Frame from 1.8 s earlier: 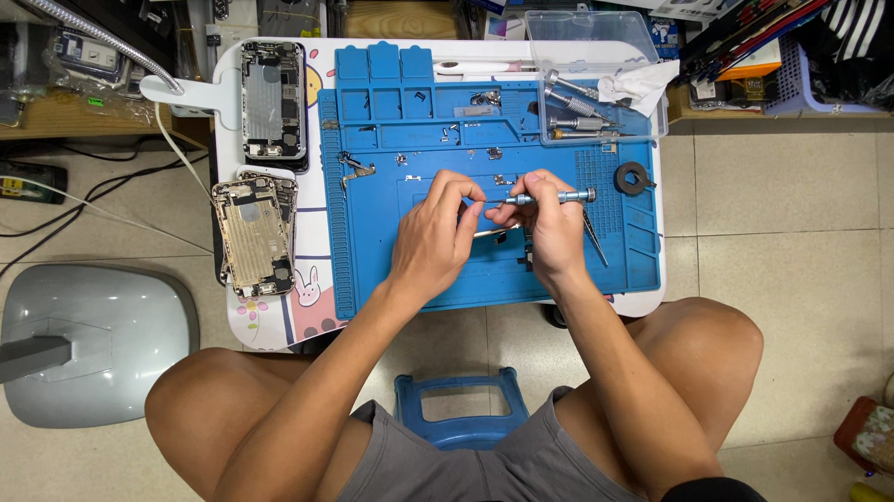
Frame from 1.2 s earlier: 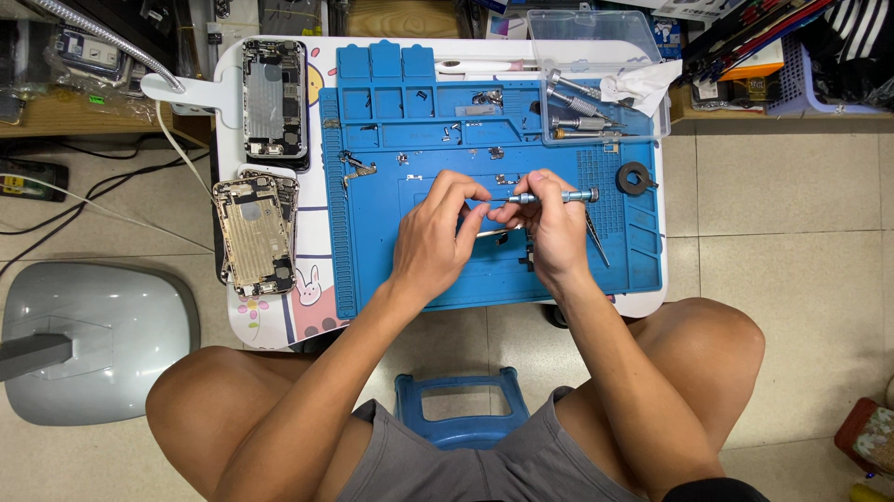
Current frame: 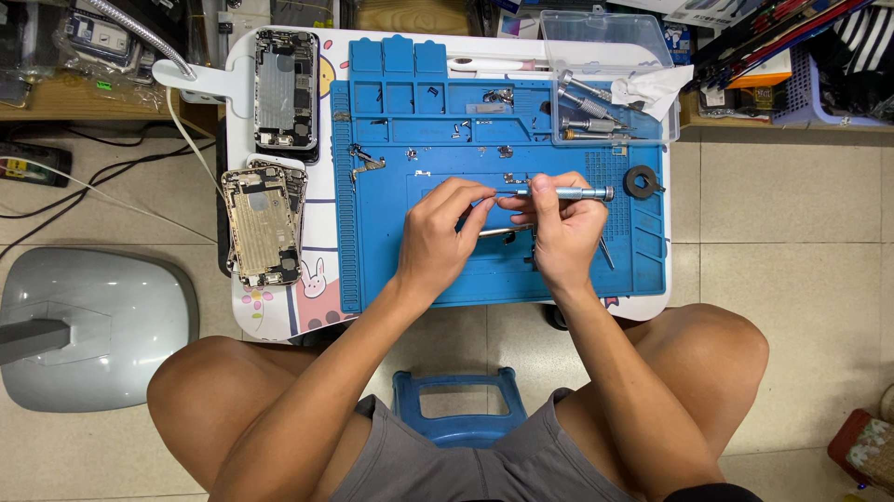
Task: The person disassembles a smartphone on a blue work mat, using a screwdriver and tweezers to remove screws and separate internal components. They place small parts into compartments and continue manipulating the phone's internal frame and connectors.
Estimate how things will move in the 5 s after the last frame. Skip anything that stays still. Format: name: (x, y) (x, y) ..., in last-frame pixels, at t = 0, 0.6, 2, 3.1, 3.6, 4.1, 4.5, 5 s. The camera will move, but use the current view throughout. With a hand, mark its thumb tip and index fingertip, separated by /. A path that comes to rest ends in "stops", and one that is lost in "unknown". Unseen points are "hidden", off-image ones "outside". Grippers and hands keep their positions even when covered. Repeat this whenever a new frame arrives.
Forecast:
left hand: (488, 196)/(495, 194) (490, 196)/(495, 194) (489, 198)/(496, 193) (490, 197)/(493, 193) (486, 196)/(494, 186) (469, 187)/(483, 184) (453, 248)/(456, 249) (460, 249)/(466, 245)

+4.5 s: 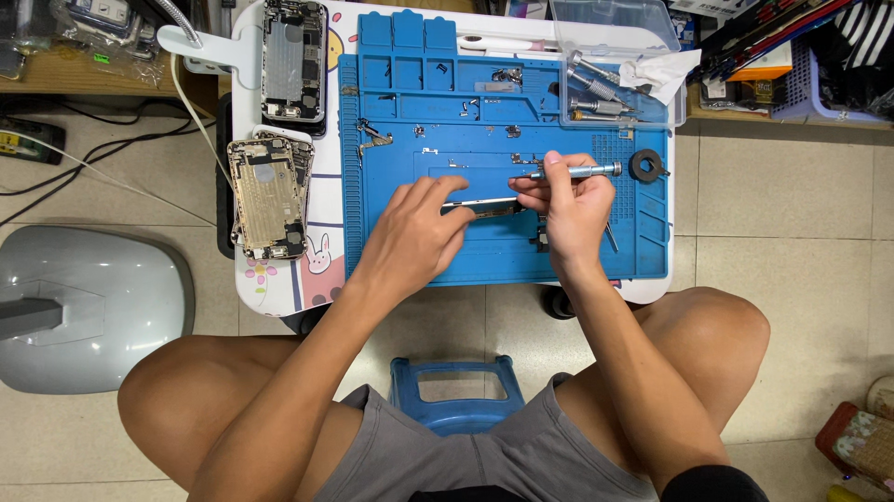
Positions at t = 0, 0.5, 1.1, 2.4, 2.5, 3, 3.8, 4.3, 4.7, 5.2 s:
light blue precision screwdriver: (573, 172) (571, 171) (586, 180) (544, 200) (535, 202) (525, 199) (516, 200) (516, 200) (516, 200) (509, 203)
right hand: (548, 154)/(541, 165) (544, 157)/(539, 166) (574, 164)/(551, 181) (523, 184)/(522, 203) (511, 189)/(521, 206) (502, 184)/(511, 200) (495, 187)/(504, 202) (493, 188)/(503, 201) (491, 188)/(502, 197) (491, 194)/(494, 192)

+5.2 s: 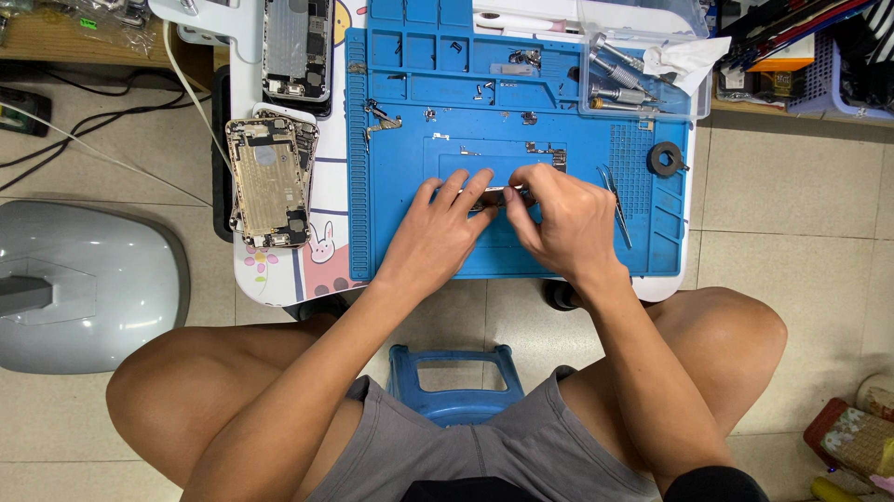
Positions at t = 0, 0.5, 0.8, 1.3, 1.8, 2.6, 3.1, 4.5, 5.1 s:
left hand: (475, 224)/(482, 215) (475, 226)/(481, 215) (474, 227)/(482, 214) (475, 223)/(472, 219) (475, 222)/(468, 221) (477, 226)/(473, 218) (478, 226)/(474, 217) (475, 223)/(474, 223) (476, 224)/(469, 228)

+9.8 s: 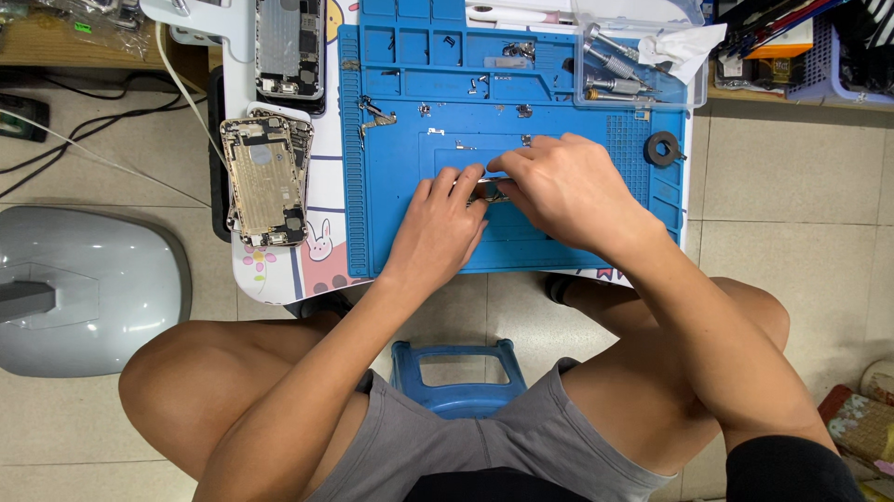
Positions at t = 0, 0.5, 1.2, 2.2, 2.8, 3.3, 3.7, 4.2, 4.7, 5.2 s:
light blue precision screwdriver: hidden hidden (587, 160) (593, 146) (583, 156) (646, 106) (615, 139) (574, 171) (574, 180) (573, 186)
opened smartphone with dangling logic board: (489, 191) (492, 186) (498, 187) (498, 192) (498, 191) (497, 192) (500, 189) (509, 191) (509, 196) (526, 196)
left hand: (479, 220)/(474, 209) (478, 218)/(476, 206) (478, 216)/(478, 207) (454, 220)/(464, 219) (472, 226)/(477, 211) (457, 218)/(474, 215) (470, 214)/(480, 204) (498, 204)/(503, 185) (501, 128)/(504, 129) (530, 84)/(531, 81)
right hand: (507, 180)/(508, 176) (509, 182)/(507, 161) (589, 145)/(590, 104) (590, 134)/(608, 131) (579, 142)/(591, 146) (651, 85)/(653, 104) (574, 144)/(571, 141) (564, 180)/(565, 190) (570, 184)/(580, 200) (576, 188)/(584, 203)

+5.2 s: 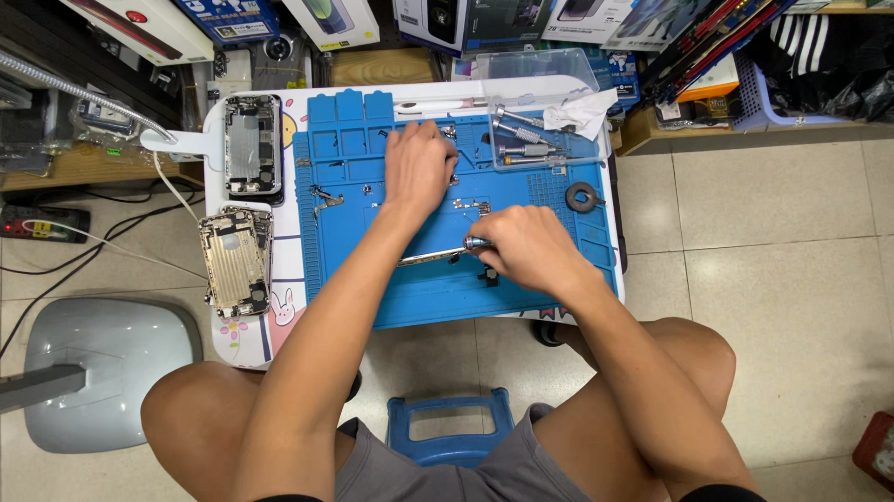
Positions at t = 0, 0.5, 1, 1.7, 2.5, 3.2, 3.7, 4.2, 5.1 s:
light blue precision screwdriver: (476, 244) (472, 242) (471, 240) (468, 236) (483, 259) (486, 207) (476, 207) (480, 210) (486, 211)
left hand: (450, 160)/(450, 158) (450, 158)/(447, 159) (449, 152)/(451, 156) (364, 216)/(383, 222) (409, 217)/(417, 225) (408, 222)/(415, 230) (410, 221)/(416, 226) (413, 228)/(419, 227) (425, 234)/(423, 232)
right hand: (480, 245)/(487, 257) (483, 245)/(485, 247) (484, 244)/(487, 250) (477, 239)/(475, 242) (463, 238)/(450, 223) (460, 192)/(450, 209) (452, 193)/(444, 213) (456, 197)/(447, 215) (463, 197)/(452, 217)

